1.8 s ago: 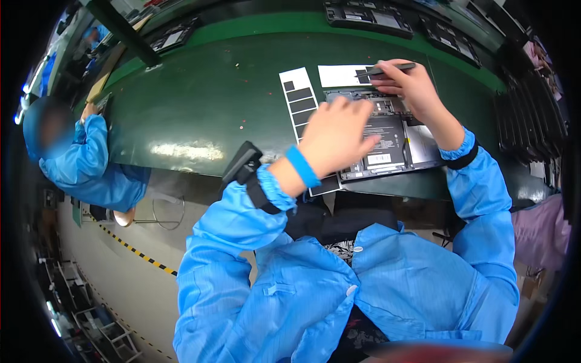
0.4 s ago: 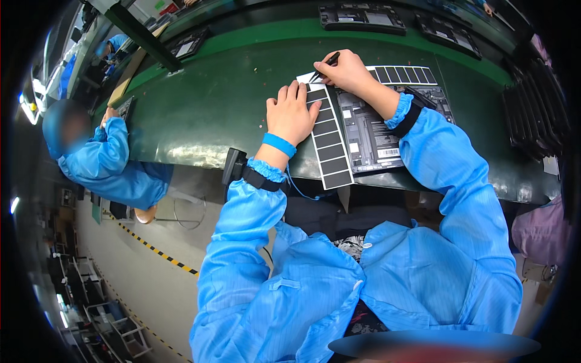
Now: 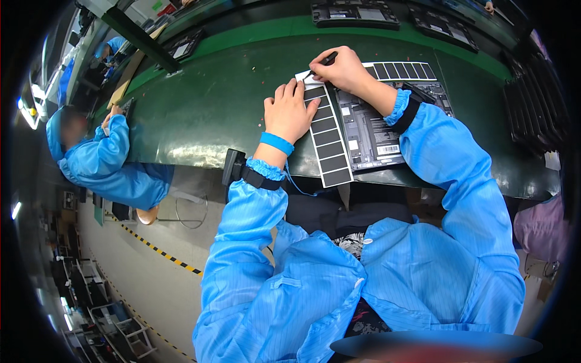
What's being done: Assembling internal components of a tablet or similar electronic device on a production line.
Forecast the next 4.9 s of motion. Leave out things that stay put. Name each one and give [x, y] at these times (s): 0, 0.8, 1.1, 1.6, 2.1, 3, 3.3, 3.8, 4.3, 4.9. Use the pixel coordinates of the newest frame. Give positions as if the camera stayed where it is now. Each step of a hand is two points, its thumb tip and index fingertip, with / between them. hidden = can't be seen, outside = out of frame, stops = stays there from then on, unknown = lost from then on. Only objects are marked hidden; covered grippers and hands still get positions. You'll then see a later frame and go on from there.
black tweezers: [321, 64] [448, 85] [448, 89] [444, 91] [442, 88] [442, 82] [446, 77] [460, 86] hidden hidden
open tablet chassis: [386, 127] [386, 127] [386, 127] [386, 127] [386, 127] [398, 122] [405, 111] [221, 31] [223, 38] [217, 35]
open tablet chassis: [355, 15] [355, 15] [355, 15] [355, 15] [355, 15] [355, 15] [355, 15] [355, 15] [355, 15] [316, 11]
white strip of black stickers: [326, 130] [325, 113] stops
white strip of black stickers: [383, 72] [383, 72] [383, 72] [383, 72] [383, 72] [383, 72] [383, 72] [383, 72] [373, 67] [380, 56]
left hand: [315, 101]/[300, 83] [426, 137]/[434, 107] [423, 150]/[437, 122] [420, 150]/[434, 127] [423, 149]/[437, 120] [345, 127]/[335, 116] [371, 107]/[362, 89] [173, 46]/[179, 41] [182, 42]/[180, 47] [283, 25]/[267, 33]
right hand: [314, 64]/[314, 65] [446, 80]/[438, 80] [447, 85]/[439, 85] [443, 86]/[437, 85] [441, 84]/[435, 83] [440, 73]/[430, 78] [457, 71]/[439, 70] [453, 70]/[439, 76] [412, 86]/[411, 67] [411, 83]/[411, 68]

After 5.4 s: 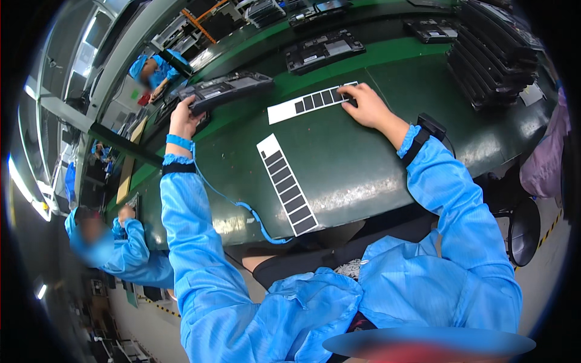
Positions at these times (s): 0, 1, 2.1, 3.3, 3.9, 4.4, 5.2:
black tweezers: hidden hidden [321, 87] [376, 101] [376, 104] [377, 106] [381, 97]
open tablet chassis: [225, 91] [350, 157] stops
left hand: [190, 96]/[193, 97] [288, 139]/[285, 126] [306, 122]/[306, 108] [339, 123]/[334, 129] [345, 122]/[339, 130] [348, 122]/[340, 131] [351, 122]/[336, 133]
right hand: [344, 102]/[339, 90] [382, 84]/[373, 78] [313, 88]/[317, 89] [370, 99]/[368, 102] [369, 103]/[368, 104] [368, 106]/[369, 107] [374, 93]/[374, 94]

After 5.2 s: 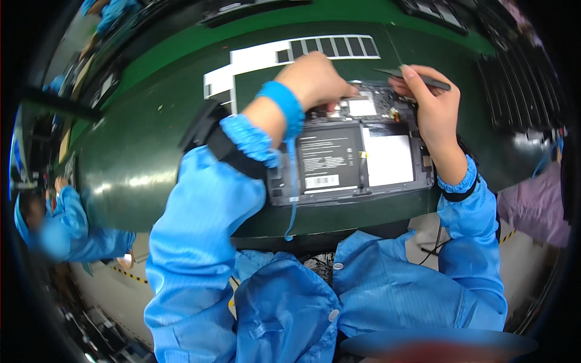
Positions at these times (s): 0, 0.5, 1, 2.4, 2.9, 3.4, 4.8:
black tweezers: [414, 78] [329, 53] [244, 80] [373, 92] [375, 90] [264, 84] [273, 86]
white strip of black stickers: [221, 95] [248, 159] [260, 162] [248, 160] [248, 160] [258, 166] [265, 162]
left hand: [358, 92]/[332, 102] [253, 143]/[235, 113] [266, 145]/[242, 116] [311, 151]/[322, 133] [339, 162]/[333, 119] [257, 138]/[239, 116] [264, 141]/[243, 111]
right hand: [408, 70]/[403, 70] [314, 50]/[313, 54] [233, 86]/[244, 81] [363, 86]/[358, 84] [360, 85]/[357, 79] [253, 86]/[264, 83] [257, 91]/[265, 87]

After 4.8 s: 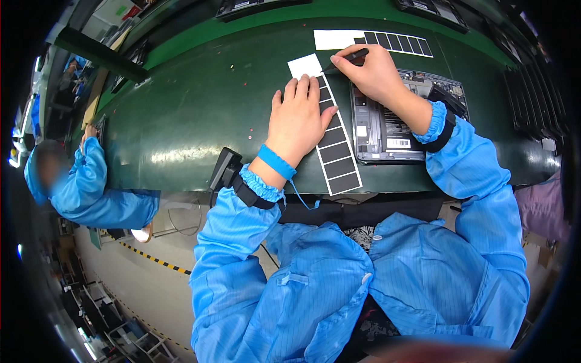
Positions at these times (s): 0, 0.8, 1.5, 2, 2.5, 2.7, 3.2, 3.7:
black tweezers: [347, 60] [343, 63] [342, 61] [459, 60] [470, 87] [467, 90] stops
white strip of black stickers: [330, 127] [328, 126] [329, 126] [321, 110] stops
left hand: [330, 108]/[313, 79] [330, 106]/[313, 77] [328, 105]/[311, 77] [361, 97]/[351, 74] [441, 141]/[449, 118] [442, 145]/[450, 126] [443, 144]/[451, 124] [441, 146]/[452, 121]
right hand: [335, 61]/[337, 60] [332, 65]/[329, 59] [330, 64]/[334, 62] [452, 54]/[441, 50] [466, 82]/[456, 79] [463, 85]/[455, 84] stops

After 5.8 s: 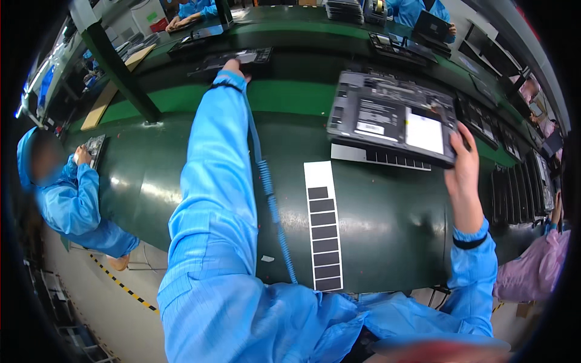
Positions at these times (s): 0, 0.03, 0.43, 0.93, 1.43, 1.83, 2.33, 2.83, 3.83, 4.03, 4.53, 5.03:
black tweezers: hidden hidden hidden hidden hidden [388, 140] [383, 143] [431, 147] [426, 180] [424, 180] [436, 174] [415, 168]
open tablet chassis: [392, 118] [392, 115] [238, 82] [207, 102] stops
open tablet chassis: [232, 64] [236, 61] [182, 64] [374, 192] [385, 224] stops
white strip of black stickers: [323, 227] [323, 227] [323, 227] [323, 227] [323, 227] [323, 227] [323, 227] [323, 227] [323, 227] [323, 227] [323, 227] [304, 245]
white strip of black stickers: [381, 157] [381, 157] [381, 157] [377, 159] [374, 161] [360, 152] stops
left hand: [228, 82]/[220, 76] [230, 79]/[220, 73] [155, 83]/[166, 86] [417, 281]/[408, 253] [365, 186]/[358, 173] [368, 184]/[352, 156] [364, 181]/[352, 157] [366, 175]/[354, 156] [390, 182]/[376, 187] [391, 182]/[377, 187] [395, 185]/[381, 190] [305, 219]/[289, 201]
right hand: [445, 129]/[446, 117] [436, 121]/[439, 110] [257, 72]/[267, 67] [438, 187]/[428, 168] [436, 168]/[428, 159] [379, 137]/[375, 140] [376, 141]/[373, 140] [426, 144]/[416, 141] [421, 177]/[416, 175] [420, 177]/[415, 175] [430, 170]/[423, 168] [410, 166]/[400, 161]

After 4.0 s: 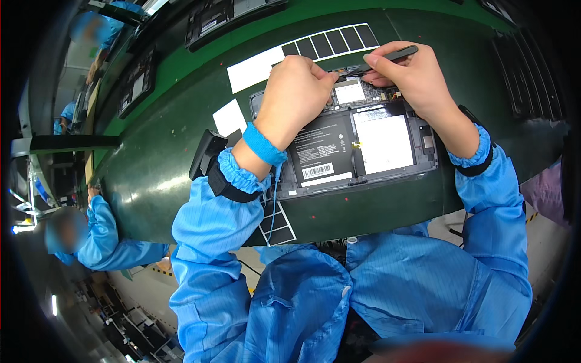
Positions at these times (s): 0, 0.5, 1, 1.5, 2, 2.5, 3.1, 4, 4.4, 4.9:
black tweezers: [383, 61] [397, 48] [328, 44] [250, 97] [251, 99] [337, 56] [343, 64] [338, 66] [272, 83] [244, 99]
white strip of black stickers: [251, 171] [251, 171] [255, 178] [265, 171] [263, 171] [252, 168] [252, 168] [252, 168] [252, 168] [262, 162]
left hand: [335, 75]/[321, 85] [342, 77]/[320, 87] [236, 142]/[220, 129] [253, 151]/[234, 128] [251, 149]/[232, 126] [305, 141]/[307, 120] unknown
right hand: [370, 56]/[369, 57] [380, 43]/[375, 45] [310, 44]/[311, 44] [240, 108]/[250, 99] [240, 102]/[241, 96] [327, 52]/[325, 52] [336, 56]/[334, 61] [329, 59]/[328, 58] [255, 87]/[264, 83] [235, 106]/[244, 101]

